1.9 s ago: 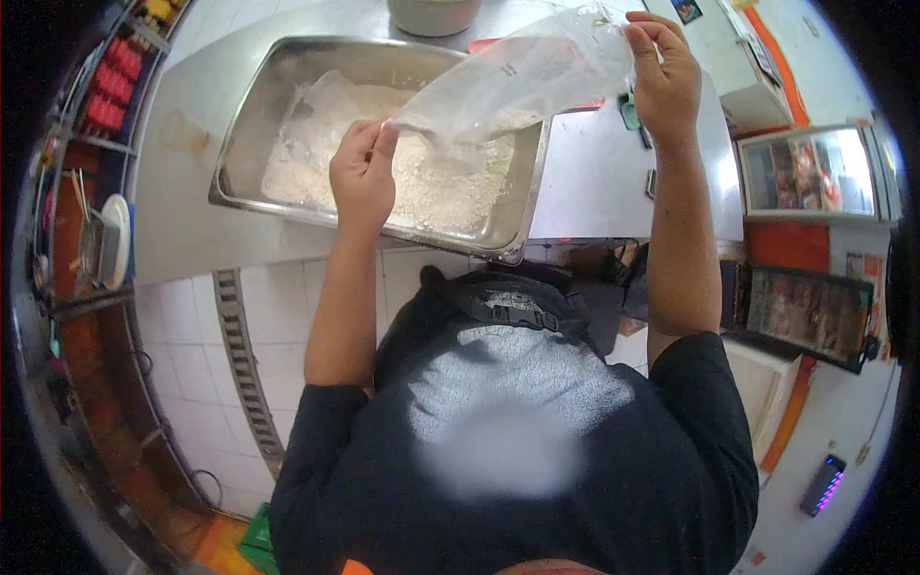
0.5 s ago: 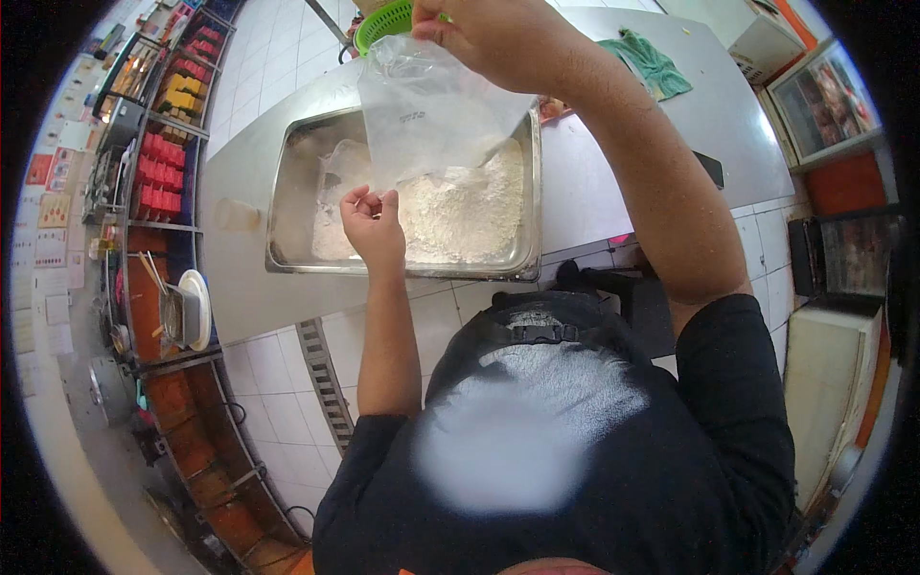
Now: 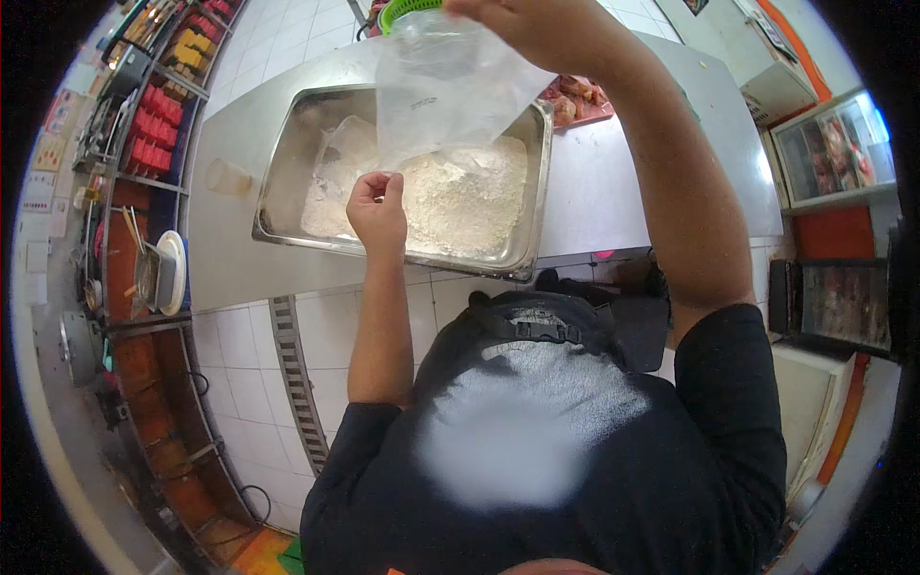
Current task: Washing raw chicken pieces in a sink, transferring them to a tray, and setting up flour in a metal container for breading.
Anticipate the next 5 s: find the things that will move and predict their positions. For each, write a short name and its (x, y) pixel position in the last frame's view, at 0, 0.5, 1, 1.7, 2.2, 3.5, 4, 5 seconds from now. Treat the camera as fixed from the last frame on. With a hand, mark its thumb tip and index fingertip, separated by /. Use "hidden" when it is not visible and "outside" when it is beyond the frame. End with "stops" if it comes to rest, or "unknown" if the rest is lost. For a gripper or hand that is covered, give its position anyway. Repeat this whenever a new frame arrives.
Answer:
clear plastic flour bag: (448, 86) (508, 111) (499, 98) (452, 116) (498, 98) (192, 469) (212, 510) (284, 565)
left hand: (399, 175)/(393, 178) (404, 136)/(397, 140) (496, 164)/(434, 130) (471, 181)/(453, 153) (370, 504)/(366, 496) (348, 541)/(353, 540) (302, 568)/(304, 566) (289, 569)/(295, 573)
right hand: (454, 1)/(462, 10) (606, 57)/(599, 58) (554, 64)/(541, 69) (458, 144)/(446, 122) (475, 130)/(489, 124) (193, 473)/(192, 472) (204, 503)/(207, 504) (255, 556)/(257, 553)

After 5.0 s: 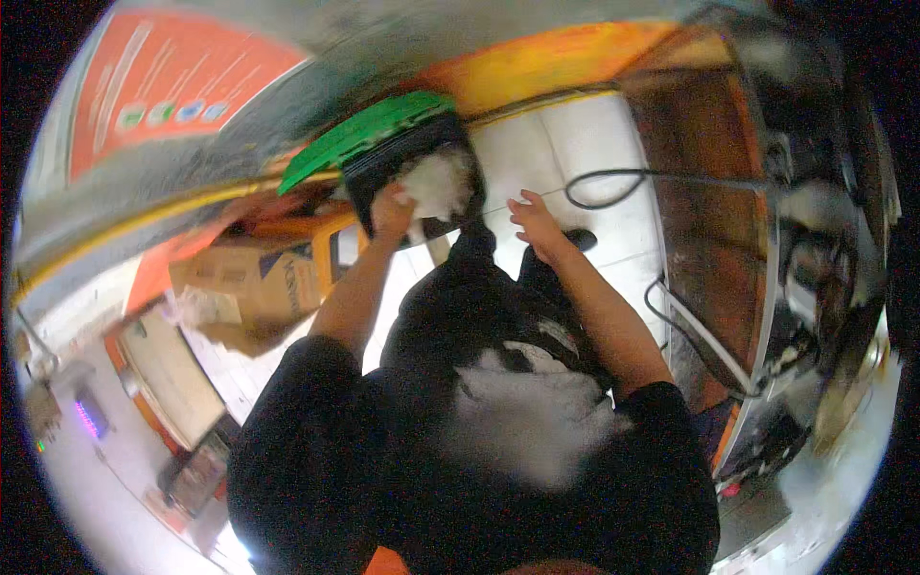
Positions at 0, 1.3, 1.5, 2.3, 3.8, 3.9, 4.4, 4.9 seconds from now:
round mesh strainer with metal handle: (647, 498) (647, 498) (647, 498) (647, 498) (647, 498) (647, 498) (670, 533) hidden
left hand: (412, 206)/(396, 191) (573, 143)/(577, 141) (627, 188)/(626, 183) (680, 345)/(682, 348) (591, 447)/(590, 443) (580, 442)/(579, 437) (540, 360)/(535, 354) (563, 283)/(554, 273)
right hand: (508, 216)/(515, 200) (585, 379)/(585, 383) (549, 392)/(544, 394) (623, 477)/(622, 476) (611, 527)/(616, 524) (611, 524)/(615, 520) (660, 501)/(659, 502) unknown

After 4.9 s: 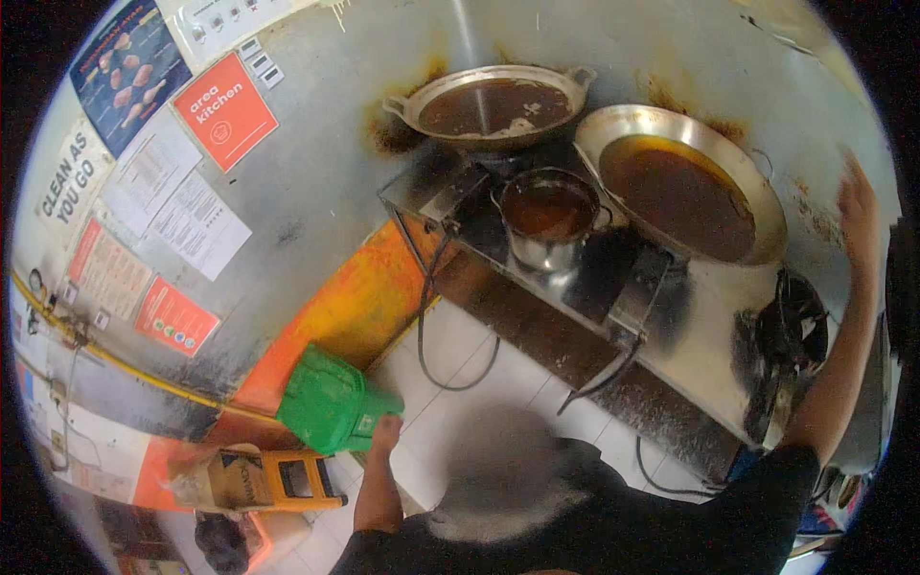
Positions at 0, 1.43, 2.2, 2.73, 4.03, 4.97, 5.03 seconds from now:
round mesh strainer with metal handle: hidden (504, 129) (450, 109) (497, 94) (590, 201) (545, 82) (551, 86)
left hand: (406, 423)/(402, 421) (368, 386)/(365, 386) (376, 369)/(376, 371) (369, 358)/(376, 360) (372, 328)/(374, 330) (374, 377)/(375, 380) (374, 382)/(374, 385)
right hand: (842, 185)/(849, 158) (527, 128)/(525, 131) (509, 121)/(504, 125) (545, 118)/(543, 117) (569, 289)/(582, 271) (573, 95)/(579, 98) (577, 98)/(583, 101)

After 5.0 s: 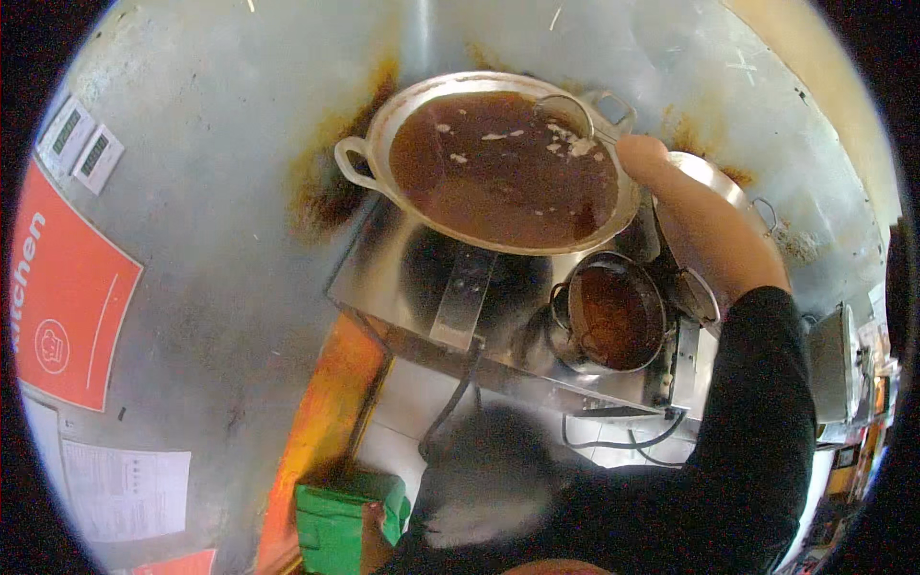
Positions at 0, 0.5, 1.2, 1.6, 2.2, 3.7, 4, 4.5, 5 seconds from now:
round mesh strainer with metal handle: (563, 121) (533, 144) (478, 189) (504, 206) (555, 174) (620, 297) (623, 310) hidden hidden
left hand: (387, 506)/(387, 508) (404, 508)/(399, 502) (386, 422)/(384, 424) (427, 363)/(422, 356) (442, 359)/(437, 354) (416, 390)/(404, 389) (404, 421)/(392, 416) (473, 535)/(474, 535) outside
right hand: (622, 155)/(625, 157) (625, 212)/(614, 207) (594, 225)/(579, 223) (642, 258)/(623, 258) (656, 279)/(642, 273) (662, 384)/(664, 362) (655, 454)/(668, 439) (541, 564)/(529, 560) outside

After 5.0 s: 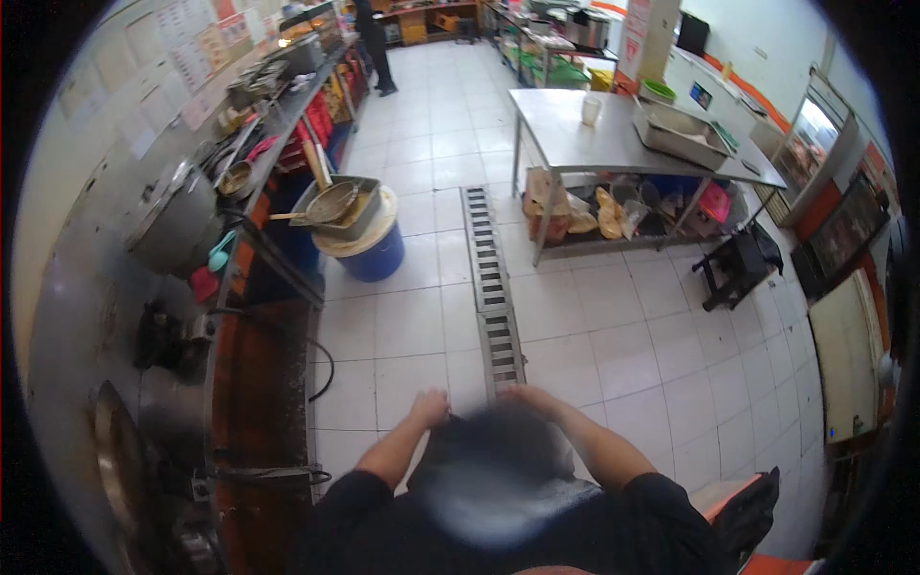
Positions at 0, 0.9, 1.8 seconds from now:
left hand: (446, 416)/(442, 412) (649, 191)/(646, 189) (654, 120)/(646, 120)
right hand: (510, 386)/(495, 392) (702, 401)/(697, 406) (724, 163)/(725, 167)

